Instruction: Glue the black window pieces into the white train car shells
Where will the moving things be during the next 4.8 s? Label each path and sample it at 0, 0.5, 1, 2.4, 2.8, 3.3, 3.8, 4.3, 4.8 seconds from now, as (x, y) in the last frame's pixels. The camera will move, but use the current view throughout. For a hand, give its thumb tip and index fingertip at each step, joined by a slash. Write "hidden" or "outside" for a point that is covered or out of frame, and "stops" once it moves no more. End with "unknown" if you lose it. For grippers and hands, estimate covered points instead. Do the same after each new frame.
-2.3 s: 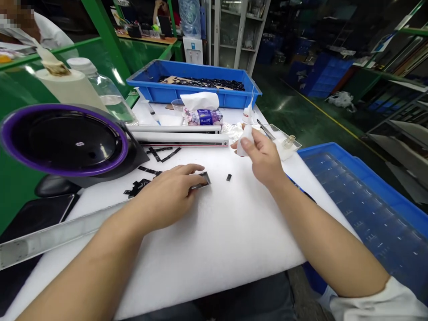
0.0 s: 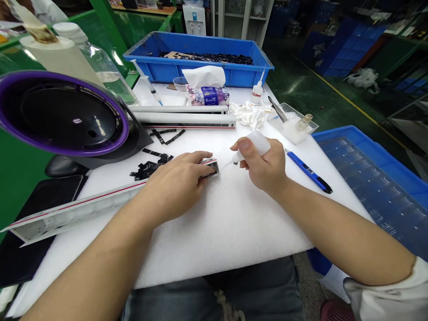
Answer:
white train car shell with red stripe: (115, 202) (117, 201) (116, 201) (115, 199) (108, 201) (106, 203) (106, 202) (106, 202) (115, 199)
small white glue bottle: (253, 146) (254, 146) (268, 137) (241, 131) stops
thin metal applicator stick: hidden hidden hidden hidden (311, 109) (228, 157) (226, 156) (289, 112) (322, 104)
right hand: (240, 138)/(237, 157) (242, 138)/(239, 156) (262, 123)/(246, 143) (318, 104)/(325, 102) (324, 99)/(326, 105) (230, 149)/(234, 156) (226, 151)/(229, 158) (309, 98)/(307, 108) (332, 93)/(328, 101)

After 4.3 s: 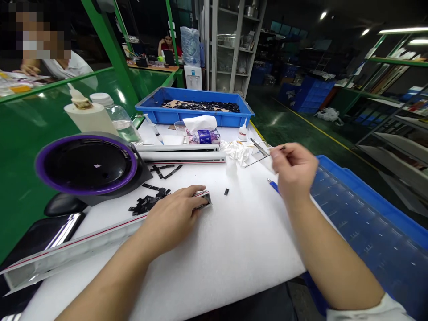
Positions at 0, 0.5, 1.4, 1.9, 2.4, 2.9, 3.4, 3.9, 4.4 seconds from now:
white train car shell with red stripe: (110, 239) (119, 235) (109, 240) (109, 241) (110, 241) (109, 241) (111, 235) stops
thin metal applicator stick: (261, 159) (289, 146) hidden hidden hidden hidden hidden hidden hidden
right hand: (271, 151)/(272, 156) (293, 140)/(293, 144) (215, 205)/(209, 212) (215, 205)/(213, 212) (215, 205)/(211, 212) (220, 211)/(227, 206) (246, 220)/(244, 215) (244, 197)/(232, 192) (247, 196)/(238, 175)

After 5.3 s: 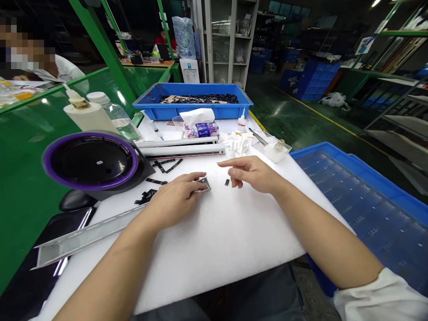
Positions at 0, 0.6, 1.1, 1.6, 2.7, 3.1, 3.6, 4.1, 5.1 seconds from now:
white train car shell with red stripe: (120, 223) (120, 226) (122, 232) (206, 205) (199, 208) (203, 204) (206, 199) (201, 205) (222, 197)
small white glue bottle: (230, 154) (230, 154) (230, 154) (230, 154) (230, 154) (230, 154) (230, 154) (211, 159) (184, 200)
small black window piece: (227, 182) (226, 182) (242, 160) (262, 133) hidden hidden hidden hidden hidden
left hand: (199, 192)/(209, 190) (198, 193)/(208, 190) (196, 201)/(208, 191) (259, 205)/(256, 195) (145, 245)/(145, 223) (137, 247)/(157, 234) (144, 245)/(160, 232) (163, 232)/(159, 226) (168, 230)/(160, 232)
right hand: (227, 172)/(219, 171) (228, 181)/(227, 183) (228, 174)/(229, 175) (268, 134)/(268, 137) (156, 249)/(146, 250) (190, 187)/(184, 191) (234, 158)/(235, 139) (205, 154)/(197, 137) (151, 211)/(169, 216)

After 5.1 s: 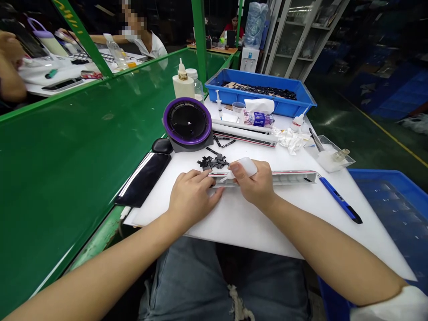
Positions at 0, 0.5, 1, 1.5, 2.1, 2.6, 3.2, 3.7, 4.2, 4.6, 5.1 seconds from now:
white train car shell with red stripe: (271, 178) (271, 177) (271, 177) (271, 177) (272, 177) (259, 178) stops
small white glue bottle: (243, 168) (242, 168) (241, 166) (242, 166) (244, 166) (325, 120) (282, 151) stops
thin metal applicator stick: hidden hidden hidden hidden hidden hidden hidden (334, 144) (411, 123) (229, 176) (224, 178)
right hand: (230, 163)/(231, 175) (229, 164)/(230, 177) (229, 162)/(230, 176) (229, 162)/(236, 181) (230, 162)/(236, 181) (330, 118)/(323, 113) (282, 156)/(282, 149) (344, 143)/(344, 146) (325, 135)/(321, 137) (234, 177)/(230, 175) (227, 177)/(223, 176)

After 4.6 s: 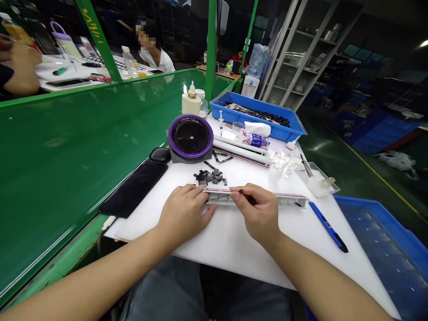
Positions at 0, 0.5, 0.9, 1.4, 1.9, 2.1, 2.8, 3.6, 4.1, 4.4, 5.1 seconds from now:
white train car shell with red stripe: (253, 197) (252, 197) (253, 198) (255, 196) (255, 197) (249, 198) (244, 194) (244, 196) (250, 190) (274, 143) (257, 205)
thin metal applicator stick: (227, 194) (222, 196) (298, 170) (346, 173) hidden hidden hidden hidden hidden hidden hidden
left hand: (213, 204)/(209, 198) (213, 203)/(210, 197) (213, 202)/(207, 200) (213, 201)/(208, 197) (214, 202)/(207, 199) (213, 203)/(206, 201) (204, 197)/(198, 194) (204, 198)/(197, 197) (203, 194)/(198, 176) (243, 176)/(226, 138) (248, 211)/(246, 208)
right hand: (232, 196)/(228, 193) (225, 195)/(221, 194) (320, 163)/(321, 170) (368, 164)/(363, 172) (306, 166)/(305, 160) (256, 204)/(250, 187) (250, 203)/(244, 188) (249, 204)/(244, 188) (254, 200)/(248, 184) (269, 182)/(265, 161) (315, 159)/(299, 166)

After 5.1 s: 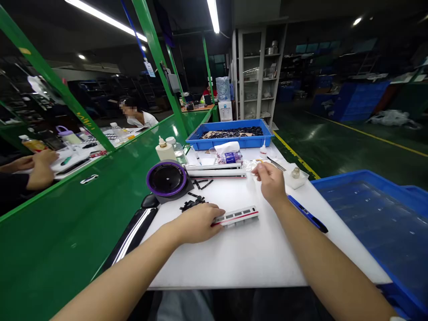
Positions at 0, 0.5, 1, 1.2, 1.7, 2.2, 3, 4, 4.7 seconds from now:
long black window strip: hidden hidden (228, 189) (231, 193) (229, 193) (227, 191) (227, 201) (225, 206) (228, 189)
left hand: (223, 227)/(224, 225) (215, 186)/(209, 184) (229, 192)/(228, 186) (234, 197)/(233, 193) (233, 195)/(231, 191) (231, 193)/(229, 192) (223, 205)/(225, 202) (218, 209)/(223, 204) (227, 194)/(225, 199)
right hand: (260, 164)/(254, 174) (237, 187)/(235, 189) (240, 175)/(236, 179) (239, 180)/(236, 181) (241, 182)/(233, 182) (240, 183)/(234, 183) (233, 204)/(230, 202) (230, 211)/(230, 208) (233, 187)/(232, 186)

